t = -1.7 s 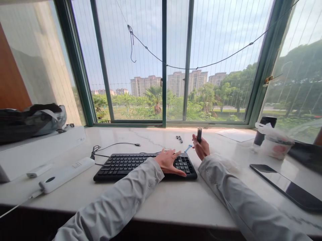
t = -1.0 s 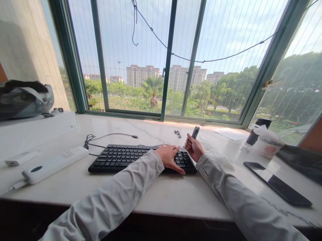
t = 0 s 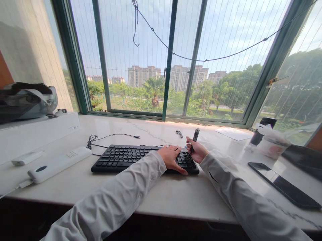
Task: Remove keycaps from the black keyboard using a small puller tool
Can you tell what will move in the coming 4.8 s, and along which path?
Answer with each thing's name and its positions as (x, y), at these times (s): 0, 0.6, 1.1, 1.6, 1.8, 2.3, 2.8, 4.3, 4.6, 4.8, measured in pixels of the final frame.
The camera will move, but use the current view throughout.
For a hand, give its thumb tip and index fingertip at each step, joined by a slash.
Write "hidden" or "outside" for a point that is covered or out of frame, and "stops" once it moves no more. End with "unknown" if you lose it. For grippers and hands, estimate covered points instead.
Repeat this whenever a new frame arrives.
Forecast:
black-handled tool with blue keycap puller: (194, 139) (195, 140) (197, 140) (196, 140) (195, 139) (195, 138) (189, 138) (185, 137) (183, 137) (182, 138)
right hand: (185, 135)/(188, 142) (187, 135)/(189, 141) (189, 135)/(190, 141) (187, 135)/(189, 141) (187, 135)/(189, 141) (187, 136)/(190, 142) (182, 137)/(187, 145) (178, 138)/(181, 144) (177, 139)/(181, 145) (177, 140)/(181, 146)

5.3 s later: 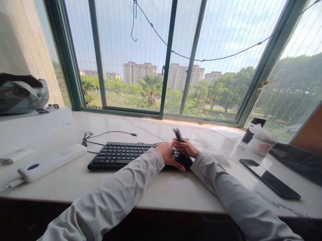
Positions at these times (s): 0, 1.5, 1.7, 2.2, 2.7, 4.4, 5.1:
black-handled tool with blue keycap puller: (180, 138) (191, 136) (191, 136) (191, 136) (190, 136) (185, 137) (186, 136)
left hand: (182, 170)/(181, 152) (184, 170)/(177, 146) stops
right hand: (173, 142)/(178, 146) (183, 135)/(184, 139) (183, 135)/(185, 139) (182, 135)/(185, 139) (180, 135)/(183, 140) (177, 136)/(182, 146) (180, 136)/(181, 143)

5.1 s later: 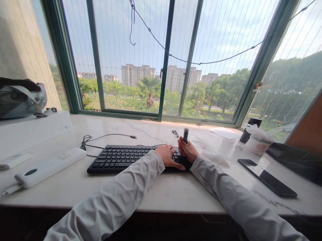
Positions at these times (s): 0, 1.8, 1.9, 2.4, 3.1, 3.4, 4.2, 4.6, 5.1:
black-handled tool with blue keycap puller: (185, 138) hidden (190, 139) (197, 137) (198, 139) (199, 138) (188, 136) stops
black keycap: hidden hidden hidden hidden hidden (184, 150) (178, 139) stops
left hand: (184, 170)/(178, 150) (183, 158)/(182, 155) (183, 158)/(182, 155) (186, 157)/(183, 152) (184, 155)/(184, 152) (184, 153)/(184, 151) (179, 141)/(176, 140) (180, 142)/(177, 139) (179, 142)/(178, 138)

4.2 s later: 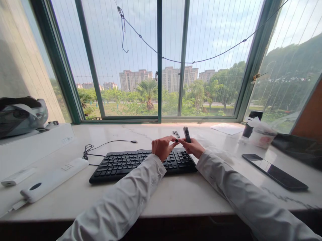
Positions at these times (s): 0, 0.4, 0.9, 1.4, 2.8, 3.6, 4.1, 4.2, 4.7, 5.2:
black keycap: (178, 141) (177, 140) (177, 141) (176, 141) (176, 133) hidden hidden hidden hidden hidden
left hand: (178, 142)/(176, 141) (180, 143)/(177, 140) (179, 143)/(178, 139) (177, 143)/(178, 137) (175, 135)/(174, 135) (176, 134)/(174, 135) (175, 135)/(174, 135) (176, 135)/(174, 135) (175, 135)/(174, 135) (175, 134)/(173, 133)
right hand: (179, 140)/(179, 144) (179, 139)/(180, 144) (179, 140)/(177, 143) (179, 141)/(176, 142) (192, 139)/(192, 140) stops

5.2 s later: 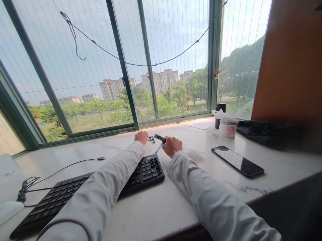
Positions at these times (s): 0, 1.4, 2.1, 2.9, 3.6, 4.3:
black-handled tool with blue keycap puller: (162, 139) (155, 140) (155, 142) stops
left hand: (149, 140)/(148, 138) (152, 186)/(149, 156) stops
right hand: (164, 142)/(165, 143) (146, 141)/(151, 146) (146, 142)/(150, 148) stops

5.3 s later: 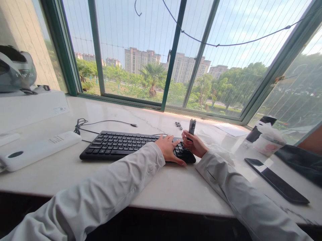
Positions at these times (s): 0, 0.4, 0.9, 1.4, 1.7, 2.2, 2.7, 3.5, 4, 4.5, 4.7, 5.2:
black-handled tool with blue keycap puller: (192, 130) (187, 130) (182, 131) (189, 130) (191, 131) (190, 133) (191, 137) (198, 130) (202, 132) (204, 133) (206, 129) (196, 129)
black keycap: hidden hidden hidden hidden hidden hidden hidden hidden hidden (188, 144) (188, 140) (183, 132)
left hand: (185, 165)/(181, 140) (185, 165)/(182, 141) (186, 165)/(182, 145) (185, 165)/(180, 140) (186, 162)/(180, 140) (190, 157)/(184, 148) (188, 156)/(184, 151) (190, 153)/(186, 148) (190, 151)/(187, 144) (189, 148)/(189, 143) (188, 144)/(188, 139) (184, 135)/(183, 131)
right hand: (183, 131)/(185, 137) (180, 131)/(179, 137) (176, 134)/(175, 141) (183, 129)/(181, 137) (185, 129)/(185, 140) (184, 132)/(186, 143) (181, 135)/(185, 146) (190, 127)/(194, 138) (197, 124)/(198, 137) (202, 123)/(202, 136) (198, 123)/(199, 133) (185, 132)/(185, 136)

